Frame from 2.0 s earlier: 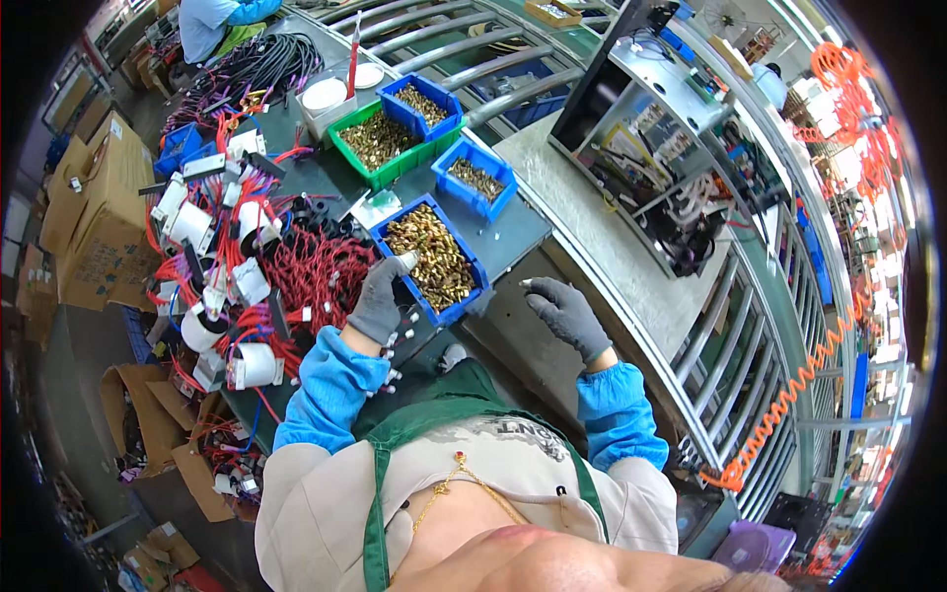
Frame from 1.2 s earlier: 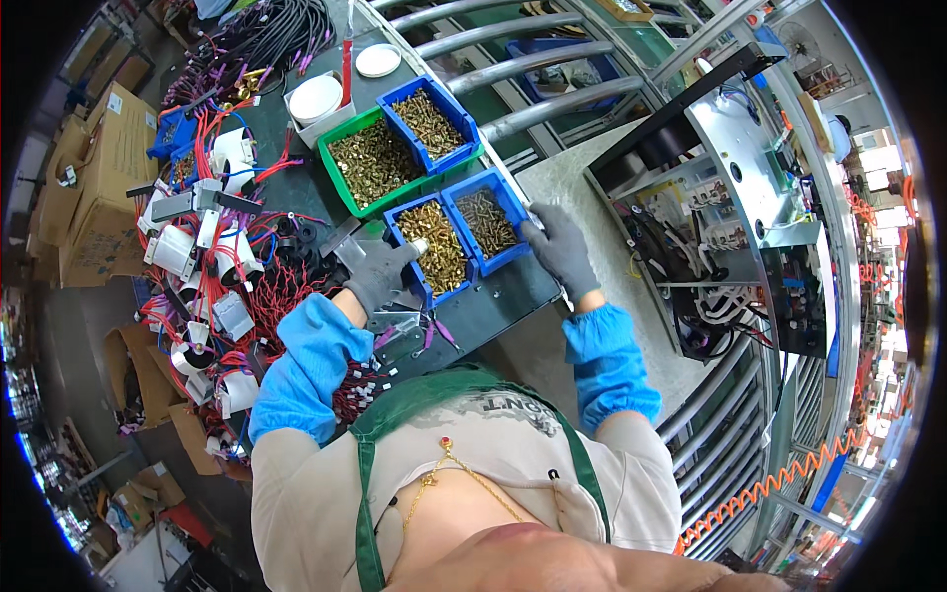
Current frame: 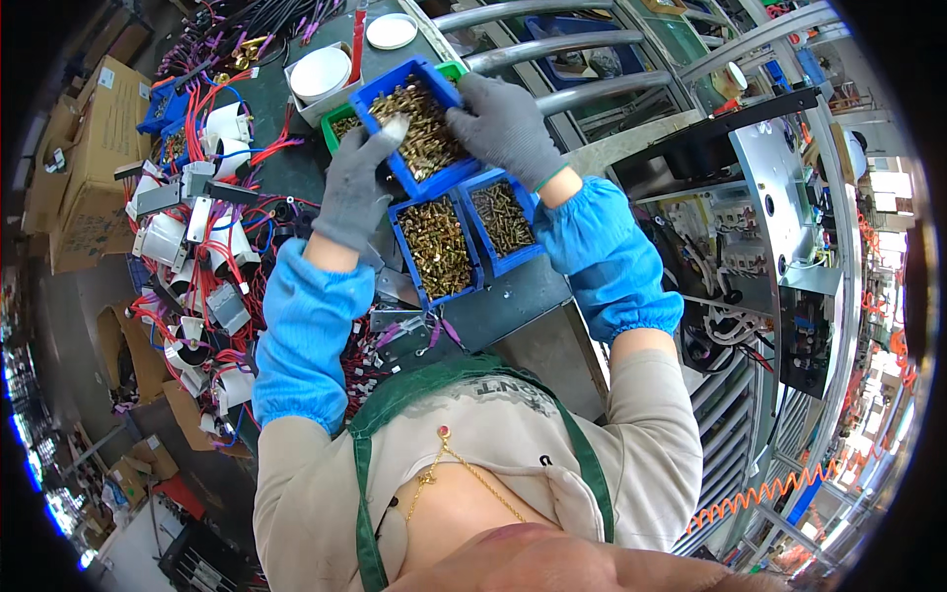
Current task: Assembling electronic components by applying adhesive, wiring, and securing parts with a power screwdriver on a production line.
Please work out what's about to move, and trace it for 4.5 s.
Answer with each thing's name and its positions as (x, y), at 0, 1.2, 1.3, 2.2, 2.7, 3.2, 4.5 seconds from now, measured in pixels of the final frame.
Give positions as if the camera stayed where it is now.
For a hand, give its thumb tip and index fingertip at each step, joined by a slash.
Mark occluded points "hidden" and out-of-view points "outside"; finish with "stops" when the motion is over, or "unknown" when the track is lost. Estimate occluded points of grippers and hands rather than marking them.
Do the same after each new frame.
blue bin of long brass screws: (417, 129) (289, 278) (292, 269) (303, 221) (433, 122) (436, 104) (388, 68)
green bin of brass screws: (377, 133) (402, 138) (409, 138) (402, 140) (344, 84) stops
left hand: (399, 131)/(400, 125) (278, 308)/(267, 275) (281, 300)/(271, 267) (285, 252)/(282, 223) (420, 144)/(415, 132) (420, 100)/(395, 116) (682, 84)/(668, 67)
right hand: (451, 112)/(471, 103) (476, 117)/(485, 107) (480, 118)/(489, 110) (470, 120)/(482, 115) (538, 142)/(548, 132) (575, 383)/(578, 376) (775, 364)/(773, 363)

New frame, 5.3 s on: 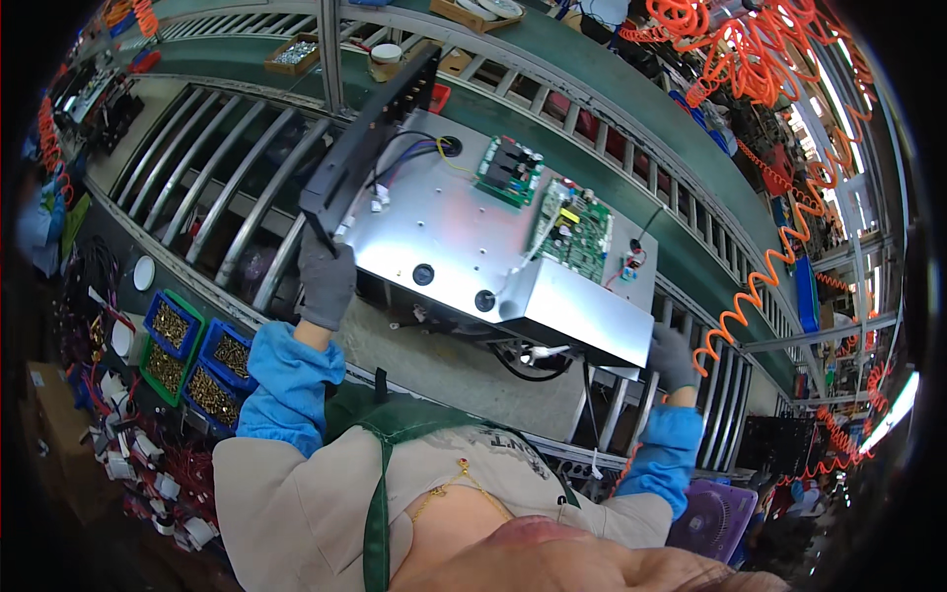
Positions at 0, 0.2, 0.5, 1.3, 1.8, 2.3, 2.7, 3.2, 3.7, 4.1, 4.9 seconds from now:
metal chassis with circuit boards: (481, 244) (495, 248) (510, 257) (504, 246) (519, 259) stops
gray pallet board: (459, 355) (466, 357) (467, 363) (472, 356) (394, 316) stops
red-handled brush: (118, 315) (118, 315) (118, 315) (118, 315) (118, 315) (113, 307) (85, 308) (97, 278) (91, 275) (100, 298) (105, 288)
tub of white paste in square box: (126, 339) (126, 339) (126, 339) (126, 339) (126, 339) (126, 339) (126, 339) (126, 339) (126, 339) (130, 323) (139, 310)
left hand: (336, 245)/(324, 229) (358, 254)/(341, 227) (385, 266)/(378, 227) (387, 269)/(373, 230) (249, 316)/(241, 306) (135, 319)/(129, 321) (106, 311)/(107, 304) (139, 368)/(141, 370) (143, 355)/(143, 352) (146, 350)/(143, 345) (160, 336)/(148, 327)
right hand: (642, 334)/(648, 323) (619, 229)/(617, 198) (463, 175)/(461, 158) (460, 125)/(461, 125) (508, 54)/(505, 40) (195, 213)/(185, 214) (141, 291)/(143, 282) (119, 244)/(123, 253) (108, 250)/(115, 259) (121, 305)/(130, 303) (124, 289)/(131, 293)

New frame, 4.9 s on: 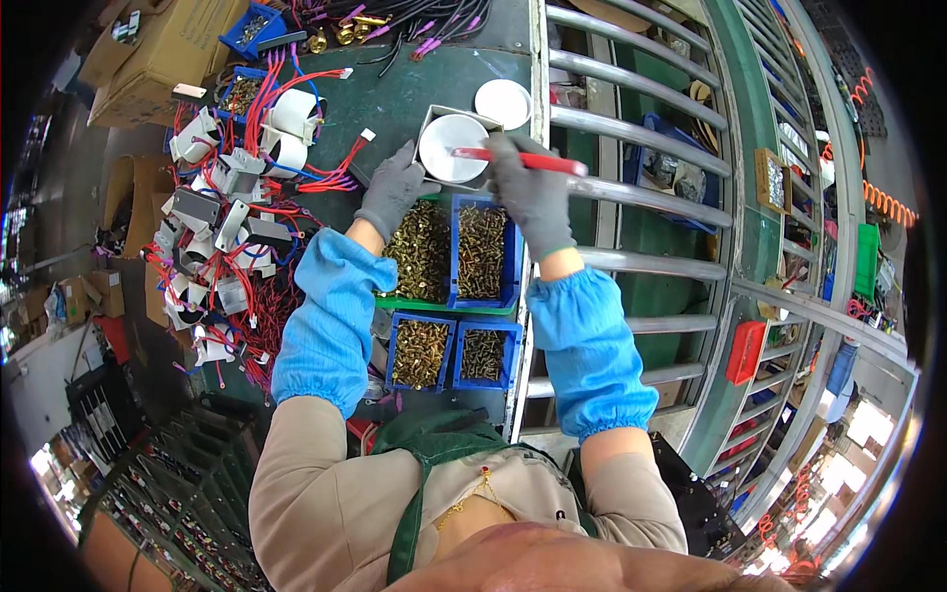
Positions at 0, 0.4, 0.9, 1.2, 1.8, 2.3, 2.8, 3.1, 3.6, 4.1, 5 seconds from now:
red-handled brush: (511, 158) (538, 177) (624, 216) (675, 487) outside outside outside outside outside outside outside
thin clear rectangular sheet: hidden hidden hidden hidden hidden hidden hidden hidden hidden (368, 327) (485, 367)
left hand: (425, 186)/(426, 154) (447, 182)/(442, 151) (413, 178)/(415, 157) (526, 267)/(538, 244) (658, 560)/(678, 558) (640, 577)/(659, 580) (642, 577)/(659, 583) (643, 574)/(659, 582) (645, 583)/(662, 589) (419, 343)/(415, 329) (496, 386)/(481, 330)
right hand: (494, 142)/(489, 151) (538, 158)/(519, 163) (630, 188)/(610, 181) (876, 435)/(853, 402) outside outside/(666, 590) outside/(669, 588) outside/(668, 588) outside outside outside

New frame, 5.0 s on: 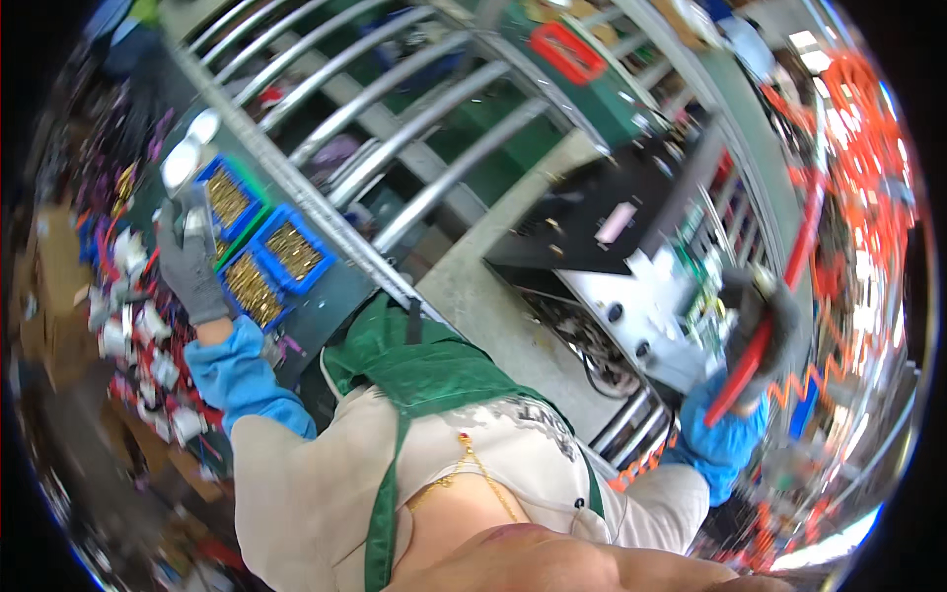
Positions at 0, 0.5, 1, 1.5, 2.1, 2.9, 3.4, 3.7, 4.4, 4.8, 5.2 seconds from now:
red-handled brush: (792, 274) (777, 315) (703, 237) (747, 262) (748, 266) (796, 256) outside (332, 25) (242, 143) (251, 176) (268, 179)
thin clear rectangular sheet: (194, 215) (721, 299) (658, 247) (669, 256) (658, 259) hidden hidden hidden hidden hidden hidden
rectangular module with metal base: hidden hidden hidden hidden hidden hidden hidden hidden (110, 311) (116, 290) (110, 340)
left hand: (202, 216)/(177, 200) (709, 299)/(766, 227) (662, 244)/(688, 229) (655, 322)/(669, 276) (651, 315)/(655, 262) (601, 341)/(617, 317) (149, 293)/(139, 294) (155, 312)/(134, 314) (123, 303)/(114, 312) (122, 282)/(108, 287) (120, 325)/(109, 337)
right hand: (741, 294)/(757, 283) (703, 333)/(748, 326) (668, 269)/(690, 247) (725, 261)/(740, 253) (728, 267)/(743, 258) (767, 248)/(780, 239) (460, 40)/(474, 18) (347, 76)/(330, 56) (243, 171)/(259, 160) (252, 198)/(266, 192) (272, 187)/(283, 189)

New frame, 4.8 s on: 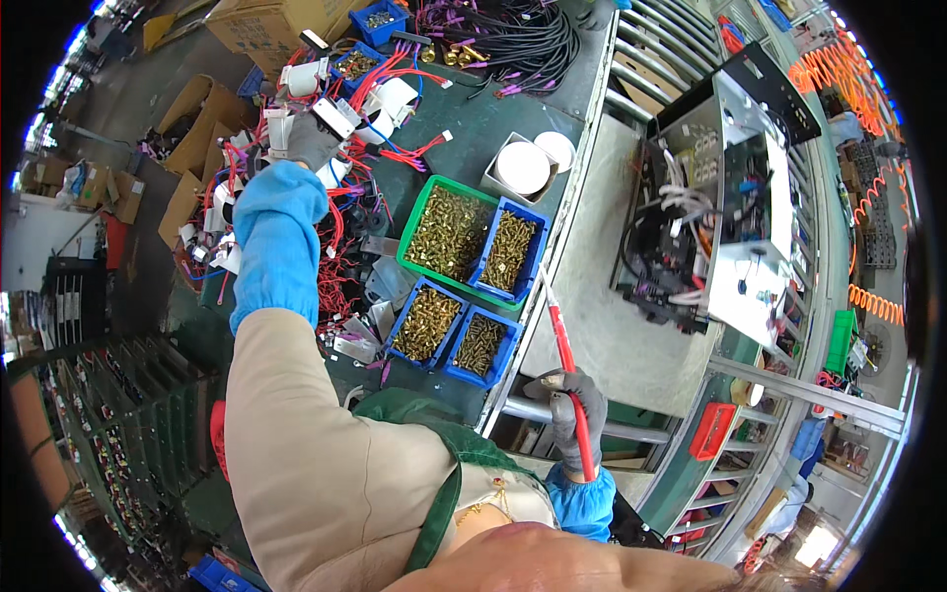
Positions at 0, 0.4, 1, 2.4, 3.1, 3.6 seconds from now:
red-handled brush: (568, 370) (566, 378) (542, 357) (577, 206) (560, 194) (571, 186)
rectangular module with metal base: (334, 118) (273, 147) (353, 241) (372, 224) (422, 249) (424, 244)
left hand: (347, 126)/(332, 101) (299, 160)/(276, 142) (336, 243)/(338, 226) (371, 240)/(356, 219) (425, 258)/(416, 233) (427, 257)/(416, 238)
right hand: (554, 401)/(555, 386) (567, 406)/(557, 385) (543, 387)/(533, 363) (577, 193)/(565, 195) (578, 187)/(567, 189) (589, 174)/(569, 179)

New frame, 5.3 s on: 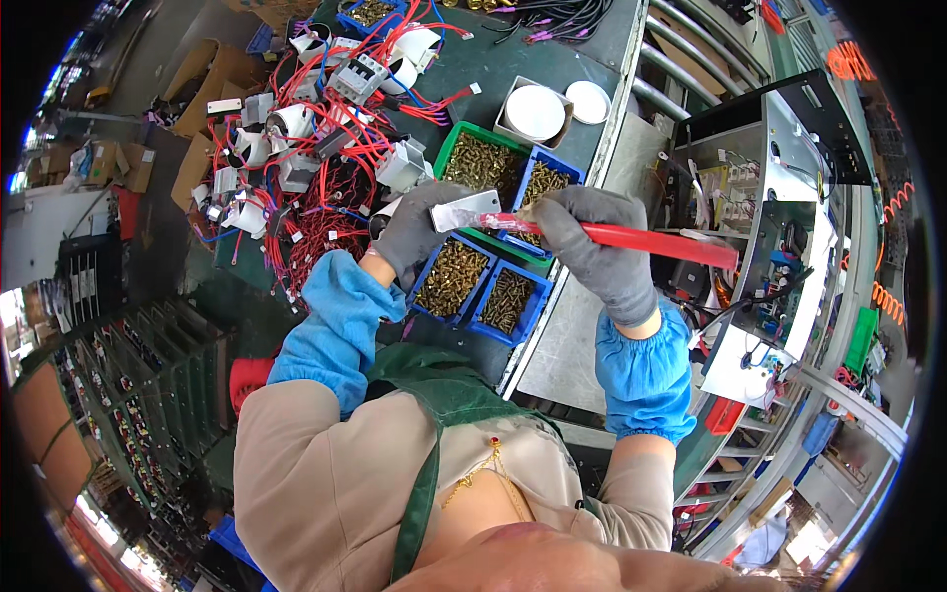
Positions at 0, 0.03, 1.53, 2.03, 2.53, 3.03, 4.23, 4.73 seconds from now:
red-handled brush: (592, 232) (593, 232) (576, 239) (606, 245) (629, 237) (642, 106) (586, 120) (586, 120)
rectangular module with metal base: (466, 210) (468, 211) (461, 219) (457, 221) (455, 226) (447, 229) (418, 254) (420, 261)
left hand: (468, 227)/(474, 197) (468, 227)/(473, 197) (458, 232)/(467, 205) (454, 231)/(464, 205) (457, 237)/(466, 210) (455, 238)/(464, 214) (415, 249)/(419, 212) (399, 240)/(415, 230)
right hand: (547, 213)/(545, 214) (545, 215)/(545, 215) (571, 230)/(556, 236) (594, 233)/(575, 237) (604, 219)/(596, 211) (582, 127)/(586, 121) (509, 287)/(506, 280) (506, 285)/(508, 280)

